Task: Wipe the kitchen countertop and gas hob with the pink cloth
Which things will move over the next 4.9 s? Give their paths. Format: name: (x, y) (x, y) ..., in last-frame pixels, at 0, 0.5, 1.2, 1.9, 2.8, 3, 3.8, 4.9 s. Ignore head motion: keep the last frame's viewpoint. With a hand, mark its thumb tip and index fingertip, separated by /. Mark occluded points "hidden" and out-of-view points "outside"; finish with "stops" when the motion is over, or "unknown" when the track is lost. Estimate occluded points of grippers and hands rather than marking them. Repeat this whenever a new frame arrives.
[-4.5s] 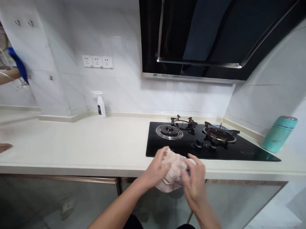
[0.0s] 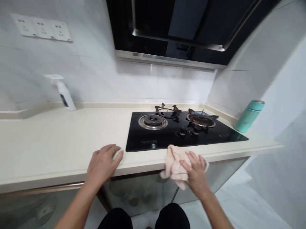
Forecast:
pink cloth: (182, 165) (171, 166) (137, 174) (136, 174) (119, 175) (152, 168) (129, 150) (161, 151)
left hand: (120, 152)/(120, 150) (123, 151)/(122, 150) (148, 184)/(146, 157) (139, 182)/(139, 161) (131, 186)/(124, 163) (163, 178)/(153, 159) (132, 136)/(126, 126) (177, 157)/(179, 145)
right hand: (182, 170)/(181, 162) (162, 170)/(164, 156) (157, 168)/(151, 155) (168, 149)/(168, 141) (165, 150)/(167, 141) (168, 150)/(167, 143) (163, 146)/(164, 141) (173, 141)/(168, 139)

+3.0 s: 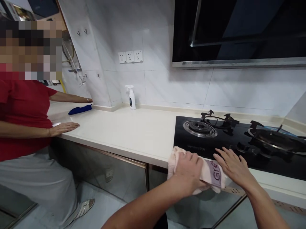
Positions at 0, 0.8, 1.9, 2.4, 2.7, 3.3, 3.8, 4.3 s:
pink cloth: (197, 170) (177, 146) (209, 158) (201, 159) (204, 156) (211, 138) (225, 159) (297, 181)
left hand: (210, 186)/(200, 162) (181, 135)/(176, 124) (233, 170)/(236, 159) (166, 142)/(166, 139) (161, 144)/(161, 139) stops
right hand: (218, 159)/(215, 152) (212, 154)/(212, 148) (227, 151)/(218, 148) (198, 151)/(201, 146) (192, 146)/(190, 141) (209, 127)/(211, 126) (214, 153)/(212, 146) (284, 164)/(283, 154)

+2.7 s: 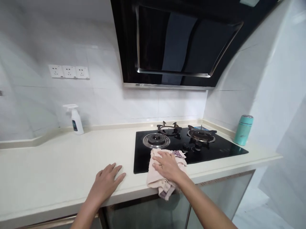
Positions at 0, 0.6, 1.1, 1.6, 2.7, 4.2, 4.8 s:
pink cloth: (165, 170) (168, 149) (179, 166) (216, 163) (196, 142) (203, 160) (179, 160)
right hand: (153, 164)/(152, 159) (165, 140)/(167, 138) (171, 163)/(169, 158) (209, 155)/(207, 147) (187, 145)/(190, 147) (201, 158)/(201, 150) (180, 172)/(175, 166)

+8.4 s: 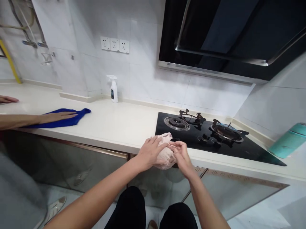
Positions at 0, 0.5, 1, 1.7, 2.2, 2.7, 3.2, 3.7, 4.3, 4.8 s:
pink cloth: (164, 151) (174, 154) (120, 147) (146, 151) (134, 144) (148, 126) (150, 122) (138, 144) (147, 124) (117, 130)
left hand: (165, 161)/(167, 144) (182, 167)/(180, 148) (121, 154)/(123, 140) (153, 159)/(151, 144) (139, 136)/(139, 132) (153, 120)/(152, 119) (154, 118)/(151, 119) (143, 137)/(142, 134) (149, 119)/(147, 120) (121, 124)/(117, 125)
right hand: (175, 152)/(174, 144) (186, 142)/(184, 140) (186, 145)/(184, 141) (184, 144)/(183, 139) (183, 144)/(182, 139) (181, 146)/(180, 141) (182, 143)/(181, 140) (182, 146)/(182, 141) stops

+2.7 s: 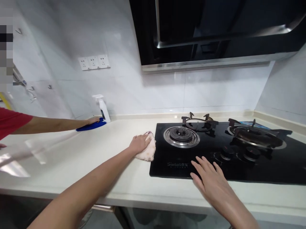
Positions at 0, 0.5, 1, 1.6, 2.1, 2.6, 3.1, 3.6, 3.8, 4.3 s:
pink cloth: (146, 147) (148, 140) (130, 182) (144, 144) (105, 162) (106, 168) (117, 149) (133, 151) (114, 147) (67, 166)
left hand: (150, 139)/(150, 136) (152, 136)/(149, 136) (136, 171)/(136, 164) (145, 138)/(144, 138) (108, 154)/(106, 155) (121, 163)/(123, 155) (131, 142)/(128, 140) (142, 149)/(143, 142) (125, 142)/(125, 137) (87, 156)/(84, 152)

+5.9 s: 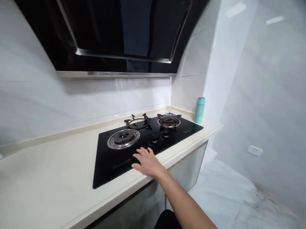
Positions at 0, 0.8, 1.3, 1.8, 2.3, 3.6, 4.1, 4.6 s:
pink cloth: hidden hidden hidden outside (98, 197) (81, 211) (80, 210) (138, 173)
right hand: (132, 165)/(133, 156) (134, 166)/(134, 157) (134, 166)/(134, 157) (135, 167)/(135, 158) (135, 165)/(135, 158) (144, 154)/(142, 153) outside/(74, 206) (142, 177)/(144, 168)

